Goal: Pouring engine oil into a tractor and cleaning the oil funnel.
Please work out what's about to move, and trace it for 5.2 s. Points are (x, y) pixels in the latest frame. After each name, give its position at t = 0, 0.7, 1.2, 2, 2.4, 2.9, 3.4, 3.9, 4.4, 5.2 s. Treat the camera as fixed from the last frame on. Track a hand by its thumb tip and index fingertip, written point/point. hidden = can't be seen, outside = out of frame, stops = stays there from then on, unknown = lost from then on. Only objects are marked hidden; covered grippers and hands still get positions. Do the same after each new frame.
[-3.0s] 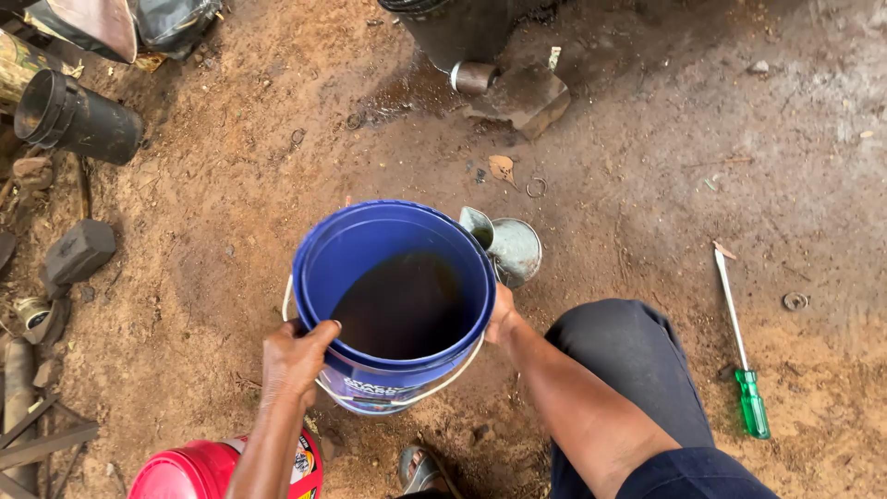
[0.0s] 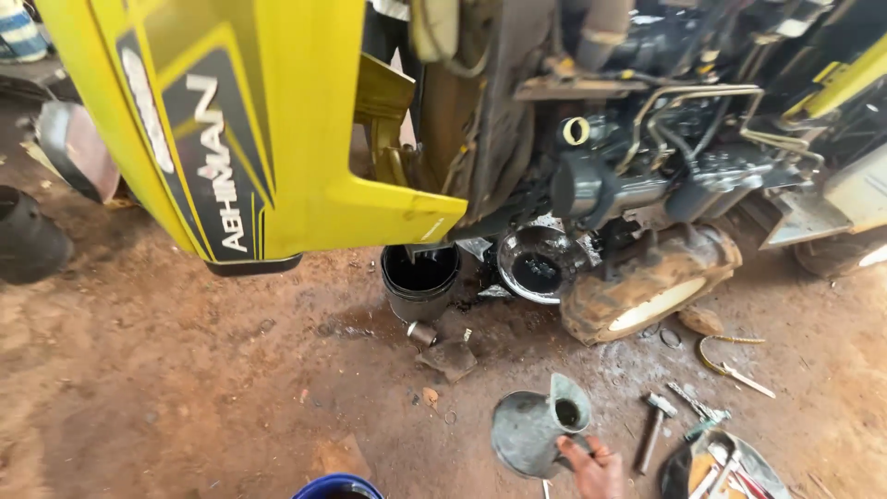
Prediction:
conical metal oil jug with spout: (538, 428) (716, 406) (658, 256) (602, 168) (587, 185) (564, 176) (559, 180) (560, 175) (564, 169) (573, 169)
right hand: (564, 441)/(564, 436) (755, 404)/(759, 411) (696, 244)/(703, 260) (621, 153)/(629, 167) (612, 153)/(615, 169) (590, 143)/(587, 155) (581, 137)/(594, 162) (578, 117)/(580, 144) (579, 115)/(580, 137) (585, 117)/(588, 138)

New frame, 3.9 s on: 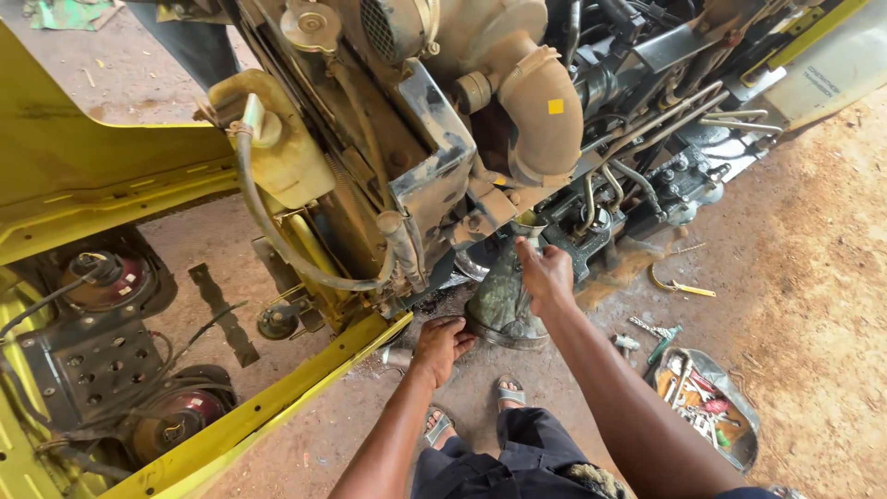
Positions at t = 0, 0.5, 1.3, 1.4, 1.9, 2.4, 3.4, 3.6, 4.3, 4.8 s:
conical metal oil jug with spout: (510, 291) (514, 291) (524, 289) (528, 289) (534, 289) (541, 288) (548, 281) (548, 279) (554, 277) (562, 276)
left hand: (461, 321)/(463, 320) (466, 320)/(469, 321) (483, 326)/(486, 325) (485, 327)/(490, 326) (501, 330)/(504, 328) (517, 334)/(521, 331) (533, 331)/(539, 328) (535, 331)/(540, 328) (544, 331)/(550, 330) (552, 334)/(557, 333)
right hand: (519, 236)/(528, 258) (520, 230)/(526, 254) (527, 225)/(535, 248) (530, 225)/(536, 248) (528, 224)/(541, 249) (531, 224)/(543, 248) (533, 220)/(547, 241) (532, 220)/(547, 239) (533, 218)/(543, 235) (536, 221)/(552, 236)

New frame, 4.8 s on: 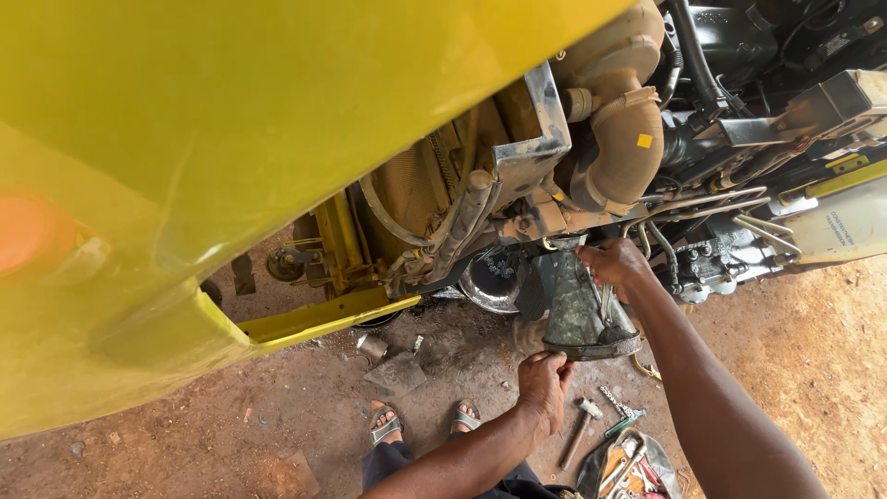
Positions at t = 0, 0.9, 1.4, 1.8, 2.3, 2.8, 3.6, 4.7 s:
conical metal oil jug with spout: (586, 305) (596, 303) (601, 303) (603, 302) (606, 301) (608, 300) (611, 298) (616, 296)
left hand: (562, 353)/(566, 354) (575, 352)/(580, 355) (580, 355)/(584, 358) (584, 356)/(590, 359) (589, 356)/(593, 358) (593, 359)/(596, 358) (595, 362)/(595, 360) (544, 364)/(546, 361)
right hand: (576, 248)/(586, 267) (578, 247)/(595, 267) (580, 247)/(597, 267) (581, 248)/(598, 264) (580, 247)/(604, 265) (581, 246)/(600, 263) (582, 246)/(603, 260) (584, 244)/(604, 254)

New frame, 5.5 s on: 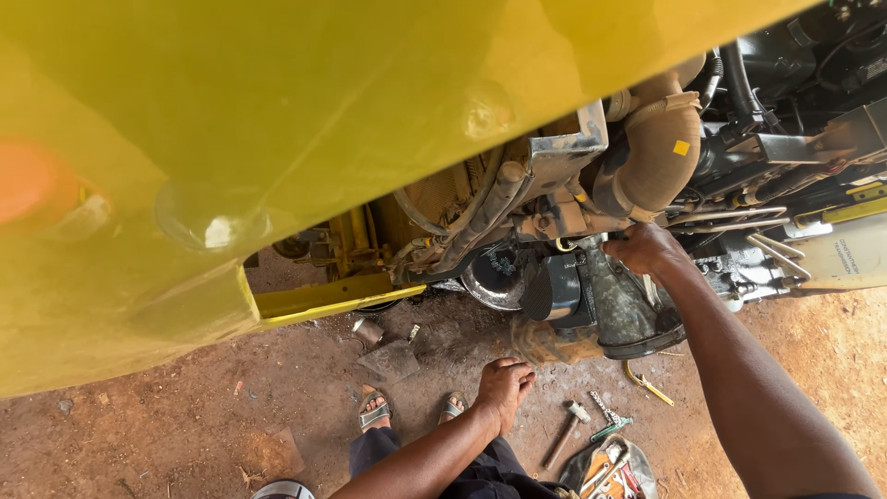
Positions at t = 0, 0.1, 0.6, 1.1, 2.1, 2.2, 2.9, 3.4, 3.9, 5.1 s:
left hand: (528, 367)/(526, 363) (529, 367)/(527, 363) (537, 369)/(537, 365) (611, 388)/(586, 369) (630, 364)/(605, 357) (631, 363)/(608, 356) (621, 359)/(607, 357) (618, 360)/(607, 358) stops
right hand: (601, 246)/(624, 257) (600, 247)/(622, 256) (600, 245)/(623, 255) (601, 246)/(621, 243) (601, 246)/(621, 252) (601, 247)/(622, 256) (597, 243)/(622, 249) (593, 246)/(615, 239) (597, 246)/(622, 253) (600, 244)/(618, 256)

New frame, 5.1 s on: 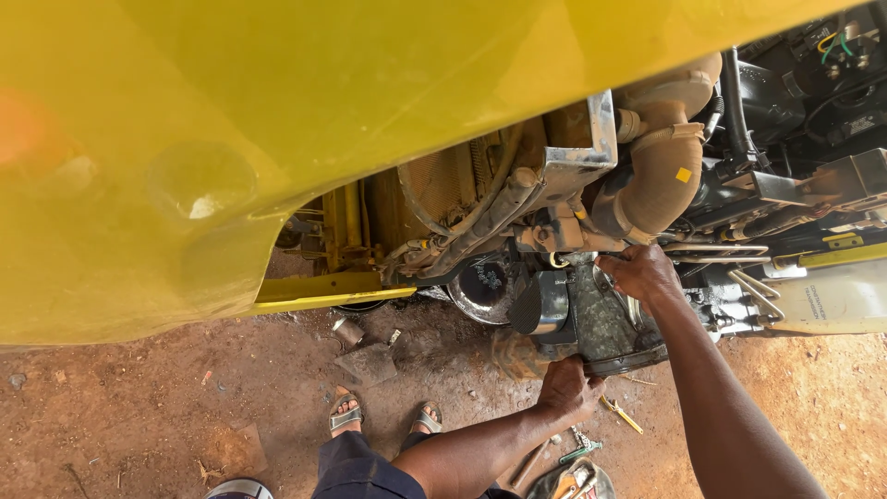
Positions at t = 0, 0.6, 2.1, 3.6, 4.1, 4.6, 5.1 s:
right hand: (596, 262)/(611, 276) (595, 260)/(609, 269) (595, 260)/(607, 263) (596, 259)/(609, 258) (597, 259)/(611, 258) (598, 257)/(611, 256) (598, 257)/(608, 251)

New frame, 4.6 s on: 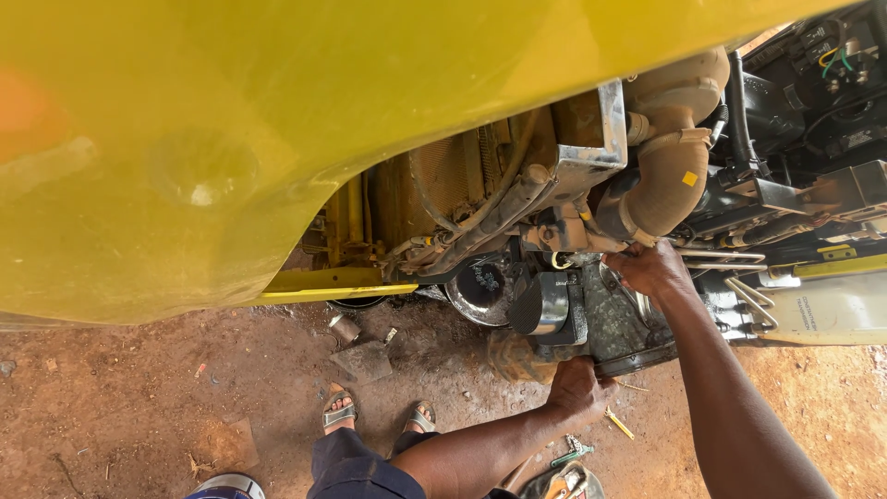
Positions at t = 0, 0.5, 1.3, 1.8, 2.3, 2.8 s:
conical metal oil jug with spout: (622, 319) (622, 319) (605, 328) (581, 337) (564, 339) (561, 346)
left hand: (612, 381)/(598, 387) (613, 381)/(598, 387) (580, 382)/(573, 382) (539, 384)/(538, 380) (521, 379)/(516, 367) (429, 392)/(418, 352)
right hand: (601, 258)/(614, 258) (601, 258)/(611, 253) (605, 274)/(615, 289) (597, 290)/(601, 302) (590, 298)/(592, 313) (594, 319)/(595, 323)

